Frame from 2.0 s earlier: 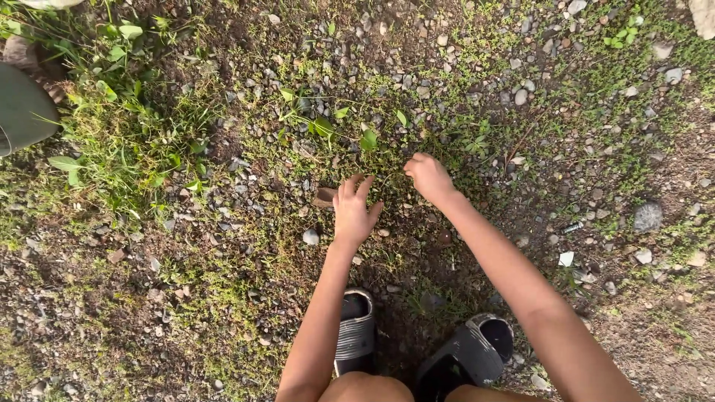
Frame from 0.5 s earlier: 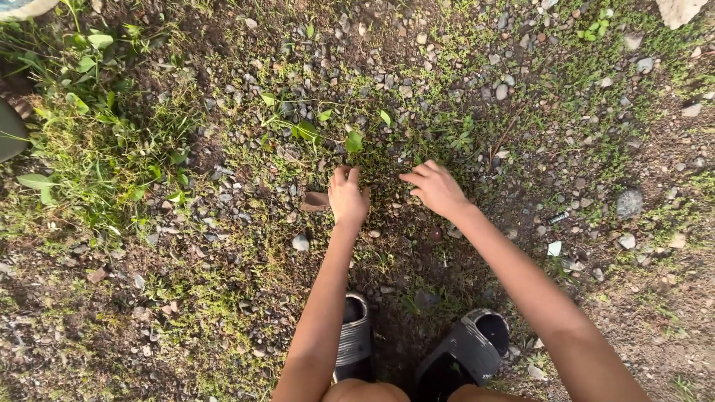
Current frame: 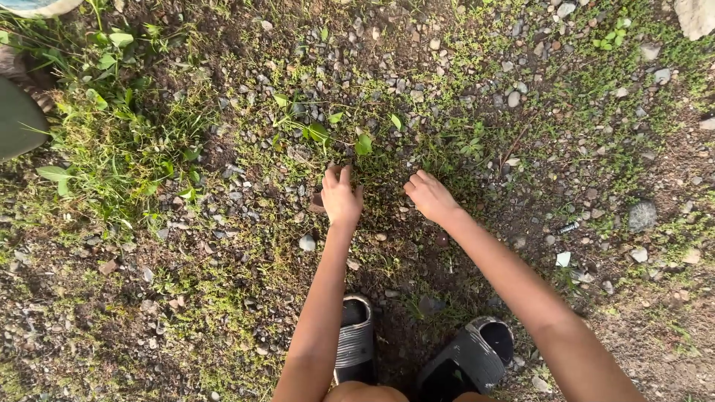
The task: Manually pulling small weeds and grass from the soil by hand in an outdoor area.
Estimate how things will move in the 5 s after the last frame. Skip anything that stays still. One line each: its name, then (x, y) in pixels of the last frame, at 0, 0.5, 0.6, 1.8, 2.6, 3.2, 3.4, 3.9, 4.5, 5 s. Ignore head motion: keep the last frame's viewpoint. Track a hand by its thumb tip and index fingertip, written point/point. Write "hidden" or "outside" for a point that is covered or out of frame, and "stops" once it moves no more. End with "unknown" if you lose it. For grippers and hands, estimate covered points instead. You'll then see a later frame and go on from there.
left hand: (360, 188)/(349, 170) (371, 181)/(361, 166) (377, 179)/(369, 164) (393, 188)/(392, 177) (408, 196)/(408, 184) (413, 201)/(413, 189) stops
right hand: (413, 195)/(412, 192) (446, 168)/(447, 172) (482, 165)/(487, 144) (455, 185)/(462, 166) (467, 195)/(478, 176) (492, 146)/(494, 150) (457, 147)/(465, 127) (498, 139)/(500, 144) (471, 140)/(472, 138) (528, 129)/(531, 126)

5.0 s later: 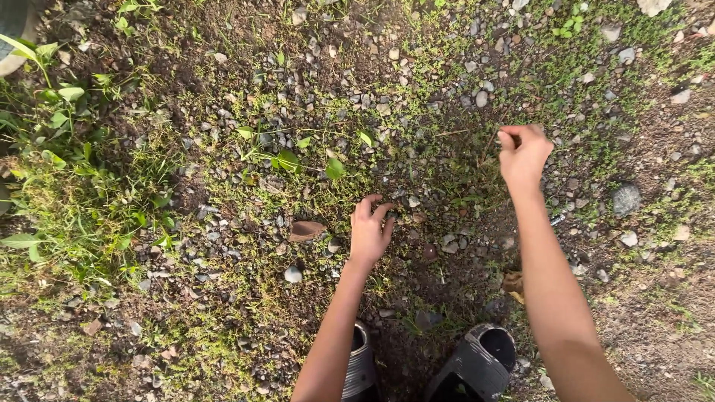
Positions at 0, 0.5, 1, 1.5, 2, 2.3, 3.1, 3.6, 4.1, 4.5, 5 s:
right hand: (500, 132)/(502, 129) (468, 153)/(469, 152) (484, 169)/(489, 160) (467, 151)/(469, 147) (480, 148)/(479, 151) (544, 123)/(549, 128) (475, 177)/(477, 175) (483, 175)/(484, 161) (508, 166)/(510, 167) (487, 198)/(483, 186) (438, 165)/(436, 149)

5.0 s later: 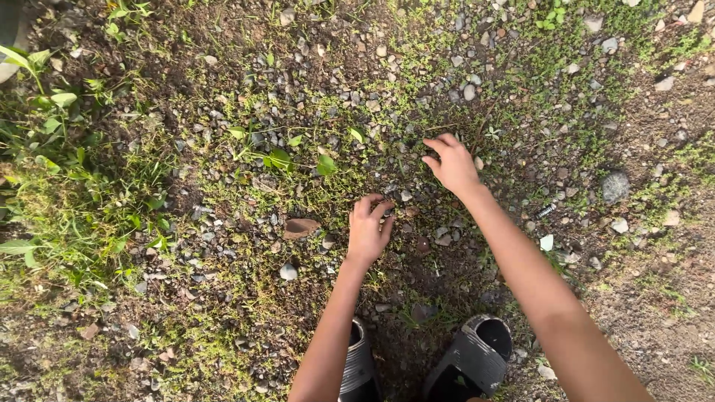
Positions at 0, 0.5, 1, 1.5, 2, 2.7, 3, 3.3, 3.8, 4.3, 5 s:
vine with broad green leaves: (278, 159) (278, 159) (238, 175) (245, 172) (270, 159) (254, 172) (264, 158) stops
left hand: (391, 218)/(392, 207) (353, 198)/(358, 182) (264, 206)/(247, 187) (320, 215)/(318, 201) (338, 190)/(339, 187) (319, 228)/(335, 199) (347, 160)/(342, 122) (385, 86)/(383, 55) outside outside outside
right hand: (425, 158)/(423, 142) (420, 148)/(422, 149) (356, 187)/(352, 172) (365, 177)/(359, 176) (424, 215)/(428, 208) (510, 136)/(518, 125) (584, 17)/outside (556, 26)/(556, 14) (584, 14)/(587, 10) outside outside

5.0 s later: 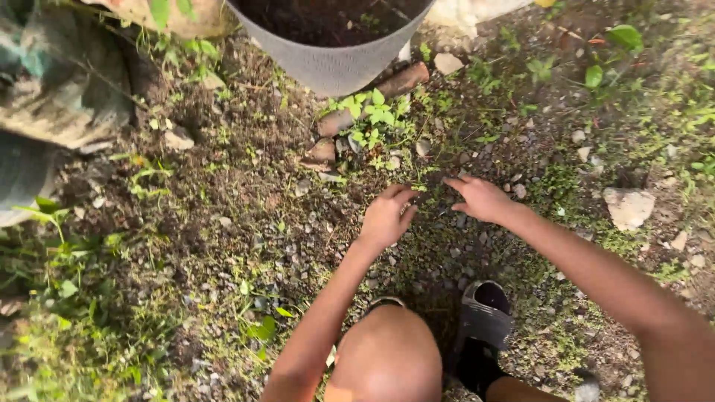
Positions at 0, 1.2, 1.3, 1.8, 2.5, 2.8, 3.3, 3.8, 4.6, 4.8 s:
left hand: (414, 210)/(419, 197) (413, 216)/(414, 214) (402, 224)/(405, 216) (402, 226)/(408, 216) (407, 223)/(413, 215) (402, 220)/(408, 212) (397, 218)/(402, 210) (401, 220)/(406, 213) (390, 214)/(395, 206) (377, 194)/(379, 181)
right hand: (451, 211)/(443, 183) (457, 191)/(456, 193) (476, 164)/(476, 167) (421, 183)/(419, 184) (433, 166)/(432, 163) (432, 151)/(433, 150) (427, 153)/(426, 156) (402, 136)/(409, 115) (387, 111)/(378, 101) (394, 116)/(389, 113)

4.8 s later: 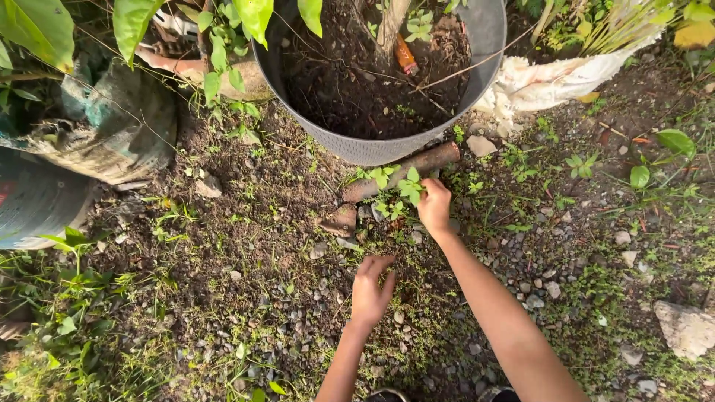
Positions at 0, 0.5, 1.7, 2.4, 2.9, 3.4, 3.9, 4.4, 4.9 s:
leafy weed with pointed leaves: (410, 186) (512, 180) (486, 193) (453, 172) (412, 184) (438, 179) (424, 189) (400, 198) (411, 260)
small broadleaf weed: (380, 176) (380, 176) (380, 172) (415, 270) (392, 289) stops
left hand: (392, 272)/(395, 259) (403, 212)/(398, 196) (376, 176)/(375, 171) (423, 268)/(422, 246) (419, 236)/(416, 226) (400, 228)/(399, 219) (406, 202)/(400, 187) (377, 203)/(375, 193) (387, 198)/(385, 197)
right hand: (419, 191)/(414, 188) (509, 180)/(507, 185) (479, 195)/(479, 196) (454, 173)/(452, 174) (396, 194)/(419, 182) (426, 181)/(428, 182) (411, 198)/(422, 190) (404, 192)/(407, 196) (414, 273)/(413, 271)

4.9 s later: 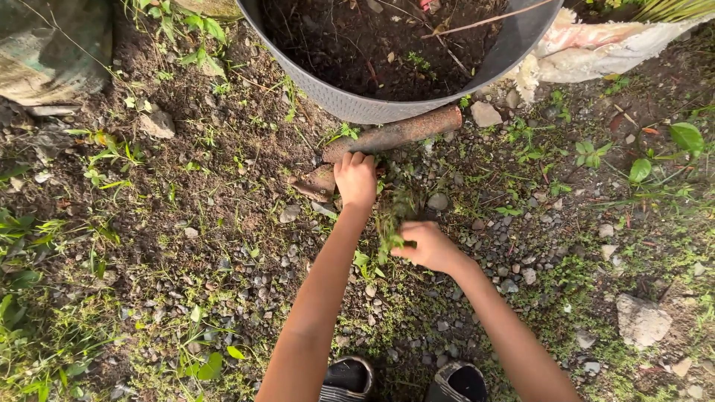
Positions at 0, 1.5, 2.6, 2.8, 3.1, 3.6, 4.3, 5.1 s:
leafy weed with pointed leaves: (390, 233) (392, 286) (392, 286) (392, 286) (392, 286) (392, 286) hidden hidden
left hand: (372, 163)/(370, 162) (423, 256)/(419, 239) (376, 257)/(369, 234) (391, 261)/(383, 233) (396, 260)/(393, 234) (457, 269)/(454, 247) (481, 253)/(480, 234) (497, 198)/(493, 203)
right hand: (396, 254)/(395, 252) (418, 206)/(418, 193) (439, 241)/(429, 224) (463, 216)/(464, 205) (470, 231)/(463, 227) (503, 214)/(508, 212) (447, 296)/(445, 274) (560, 269)/(564, 261)

